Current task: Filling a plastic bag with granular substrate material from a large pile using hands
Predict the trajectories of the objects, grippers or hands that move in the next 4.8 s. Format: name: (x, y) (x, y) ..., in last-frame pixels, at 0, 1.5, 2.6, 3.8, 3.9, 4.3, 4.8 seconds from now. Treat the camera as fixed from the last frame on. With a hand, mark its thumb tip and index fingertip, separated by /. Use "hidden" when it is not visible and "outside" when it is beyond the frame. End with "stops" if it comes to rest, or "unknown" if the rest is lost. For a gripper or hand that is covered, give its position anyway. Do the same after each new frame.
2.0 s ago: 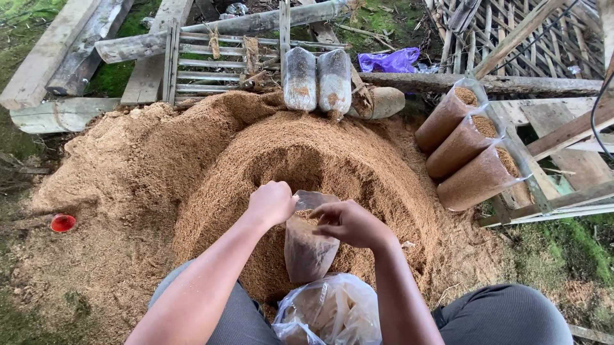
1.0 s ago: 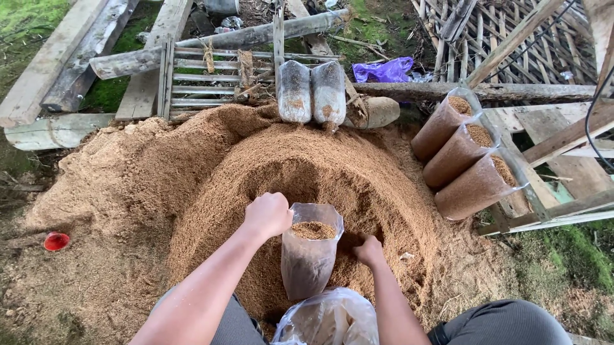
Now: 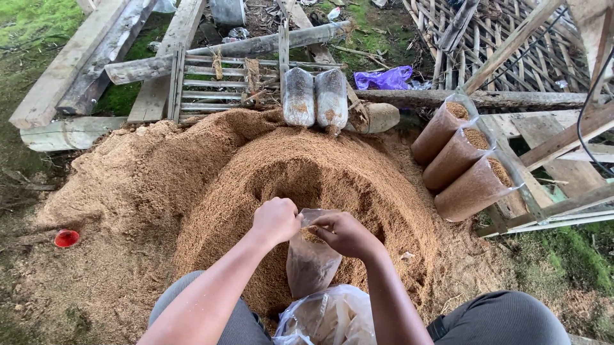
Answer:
right hand: (316, 233)/(307, 229) (330, 244)/(331, 237) (340, 206)/(336, 199) (334, 215)/(339, 198) (328, 215)/(330, 196) (321, 220)/(313, 214) (344, 206)/(341, 201)

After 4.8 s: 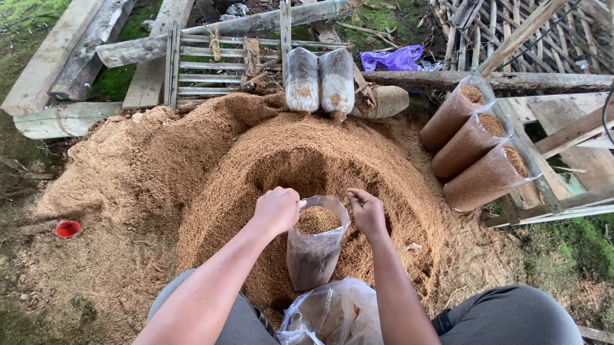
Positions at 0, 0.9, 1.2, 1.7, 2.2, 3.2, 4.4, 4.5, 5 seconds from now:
clear plastic bag of substrate: (316, 243) (314, 243) (314, 248) (315, 247) (314, 244) (317, 251) (323, 195) (324, 196) (335, 209)
left hand: (296, 207)/(296, 210) (297, 204)/(296, 207) (297, 204)/(293, 208) (295, 210)/(292, 214) (295, 205)/(295, 208) (303, 213)/(299, 216) (313, 164)/(306, 157) (325, 175)/(296, 153) (310, 185)/(313, 161)
right hand: (349, 198)/(346, 193) (339, 193)/(339, 177) (314, 226)/(301, 215) (323, 199)/(317, 195) (333, 232)/(338, 218) (335, 232)/(321, 222) (354, 178)/(350, 193) (351, 178)/(348, 195) (373, 181)/(372, 198)

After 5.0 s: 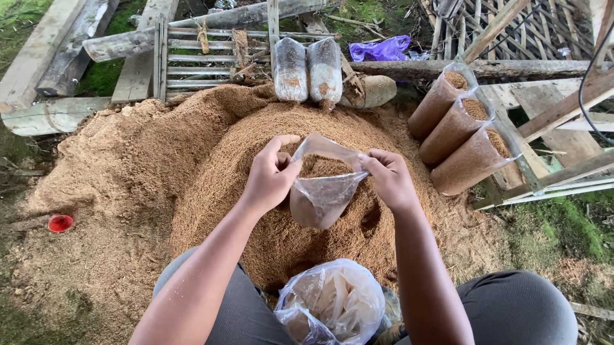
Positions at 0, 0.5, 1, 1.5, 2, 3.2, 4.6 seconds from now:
clear plastic bag of substrate: (323, 186) (315, 215) stops
left hand: (298, 163)/(301, 141) (287, 198)/(284, 174) (292, 184)/(296, 185) (295, 188)/(299, 194) (296, 190)/(295, 195) (295, 189)/(295, 194) (306, 192)/(303, 185)
right hand: (360, 158)/(359, 174) (343, 184)/(344, 197) (335, 216)/(342, 206) (332, 213)/(337, 211) (327, 186)/(327, 170) (362, 183)/(369, 166) (386, 189)/(382, 186)

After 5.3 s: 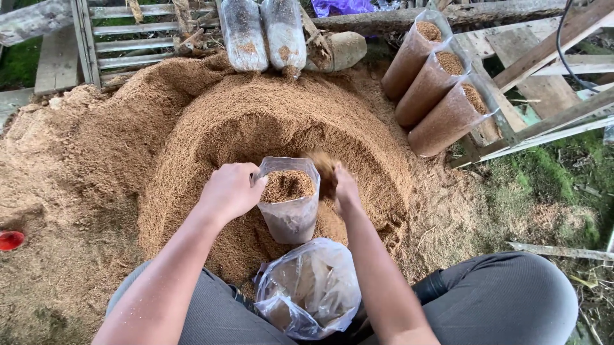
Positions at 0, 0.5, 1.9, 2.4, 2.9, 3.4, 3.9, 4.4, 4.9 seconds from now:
left hand: (260, 183)/(261, 178) (262, 187)/(261, 181) (262, 172)/(258, 169) (259, 171)/(260, 181) (263, 171)/(261, 175) (263, 191)/(259, 190) (254, 198)/(255, 194) (257, 193)/(255, 196) (265, 190)/(262, 189)
right hand: (338, 167)/(338, 164) (353, 188)/(352, 180) (316, 168)/(320, 160) (314, 182)/(317, 175) (295, 185)/(271, 179) (339, 140)/(336, 145) (337, 209)/(346, 208) (311, 209)/(319, 207) (314, 164)/(314, 149)

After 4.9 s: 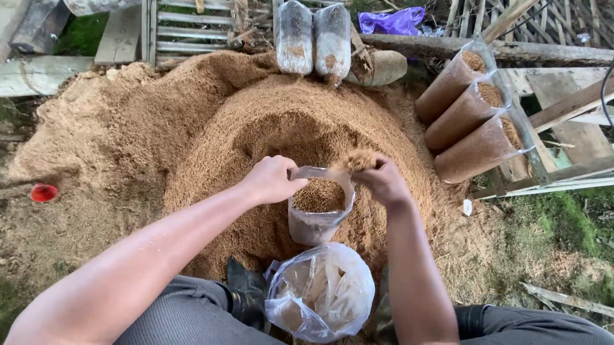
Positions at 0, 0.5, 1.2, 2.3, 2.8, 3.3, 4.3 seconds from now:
left hand: (301, 186)/(297, 185) (292, 195)/(296, 181) (287, 180)/(290, 183) (289, 188)/(291, 188) stops
right hand: (347, 170)/(349, 156) (313, 189)/(300, 180) (338, 220)/(343, 203) (333, 189)/(319, 176) (309, 198)/(296, 191) (355, 156)/(351, 147) (350, 176)/(351, 161)

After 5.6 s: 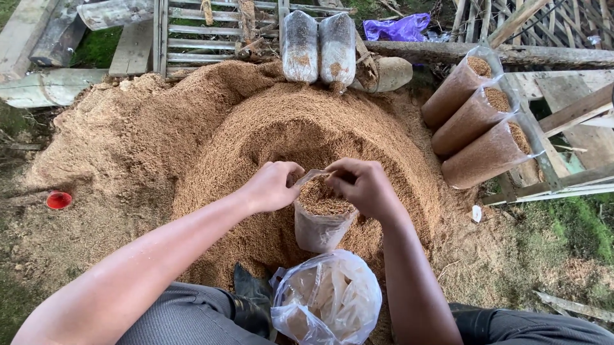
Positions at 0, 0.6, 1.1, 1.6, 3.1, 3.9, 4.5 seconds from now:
left hand: (296, 192)/(302, 179) (313, 236)/(320, 198) (310, 237)/(308, 207) (295, 187)/(288, 188) (292, 189)/(290, 198) (296, 195)/(286, 207) (305, 184)/(292, 189)
right hand: (328, 184)/(325, 175) (341, 225)/(353, 206) (347, 212)/(349, 208) (330, 194)/(316, 180) (349, 230)/(349, 223) (327, 192)/(318, 180) (326, 189)/(318, 183)

